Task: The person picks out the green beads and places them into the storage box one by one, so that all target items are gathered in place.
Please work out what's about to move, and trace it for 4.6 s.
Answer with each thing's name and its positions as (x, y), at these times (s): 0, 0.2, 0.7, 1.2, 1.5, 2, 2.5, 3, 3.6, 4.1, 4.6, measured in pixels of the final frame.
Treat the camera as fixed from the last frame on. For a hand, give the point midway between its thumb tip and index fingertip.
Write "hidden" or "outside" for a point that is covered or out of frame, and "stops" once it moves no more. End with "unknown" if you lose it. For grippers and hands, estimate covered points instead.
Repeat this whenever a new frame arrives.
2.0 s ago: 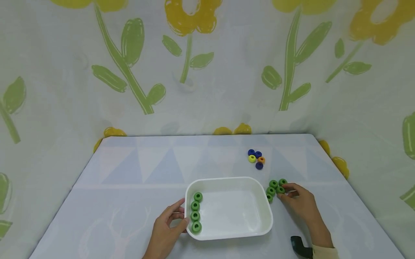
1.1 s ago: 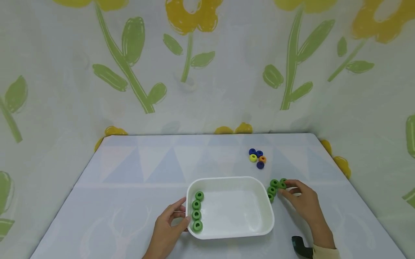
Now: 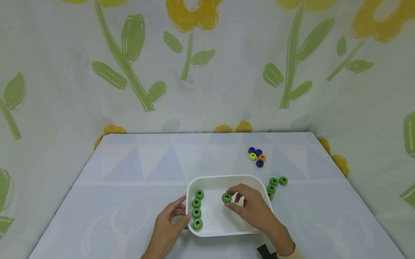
green bead: (226, 198) (220, 205) (211, 216) (208, 219) (207, 221) stops
right hand: (225, 202) (218, 209) (209, 219) (208, 222) (207, 223) (208, 221) (219, 208) (260, 178) (278, 178) (283, 180) (285, 181)

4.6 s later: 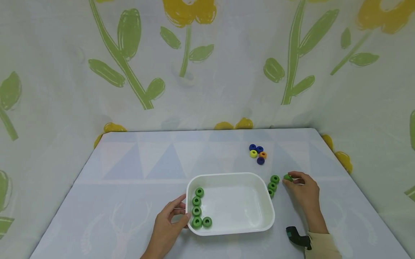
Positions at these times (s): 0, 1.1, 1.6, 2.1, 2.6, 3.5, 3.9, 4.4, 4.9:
green bead: (288, 178) (286, 178) (276, 169) (234, 188) (217, 207) (207, 212) stops
right hand: (287, 178) (285, 179) (275, 170) (232, 191) (214, 210) (209, 213) (208, 213) (212, 207) (241, 182)

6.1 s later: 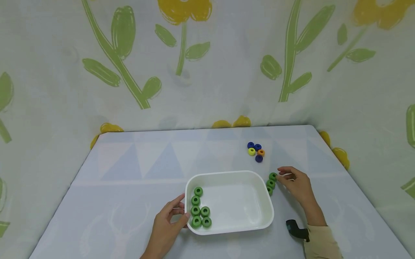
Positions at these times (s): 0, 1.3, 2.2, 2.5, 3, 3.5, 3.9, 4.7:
green bead: (273, 176) (274, 174) (257, 168) (240, 178) (217, 197) (210, 201) (206, 202) (204, 202)
right hand: (277, 173) (274, 176) (258, 170) (239, 182) (215, 200) (210, 203) (208, 204) (218, 193)

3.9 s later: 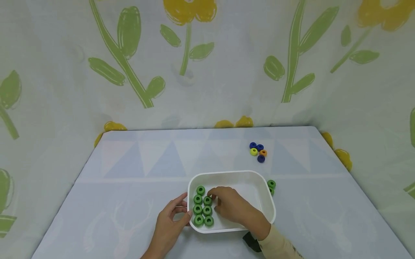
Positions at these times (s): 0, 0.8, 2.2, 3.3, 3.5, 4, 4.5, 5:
green bead: (271, 184) (271, 184) (271, 184) (272, 177) (272, 173) (253, 169) (233, 179) (220, 195)
right hand: (210, 203) (219, 192) (273, 185) (272, 178) (272, 173) (254, 171) (232, 183) (218, 198)

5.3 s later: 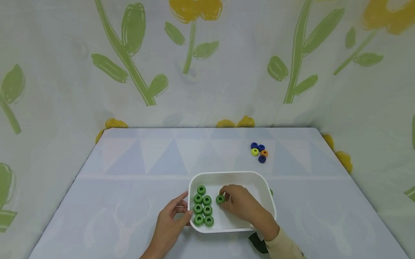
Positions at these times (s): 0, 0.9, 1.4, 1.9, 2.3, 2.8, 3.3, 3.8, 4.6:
green bead: (220, 199) (209, 191) stops
green bead: (272, 192) (272, 192) (272, 192) (272, 192) (272, 192) (272, 191) (274, 187) (271, 180) (220, 209)
right hand: (219, 201) (212, 198) (217, 191) (263, 176) (271, 182) (269, 193) (272, 188) (269, 182) (218, 213)

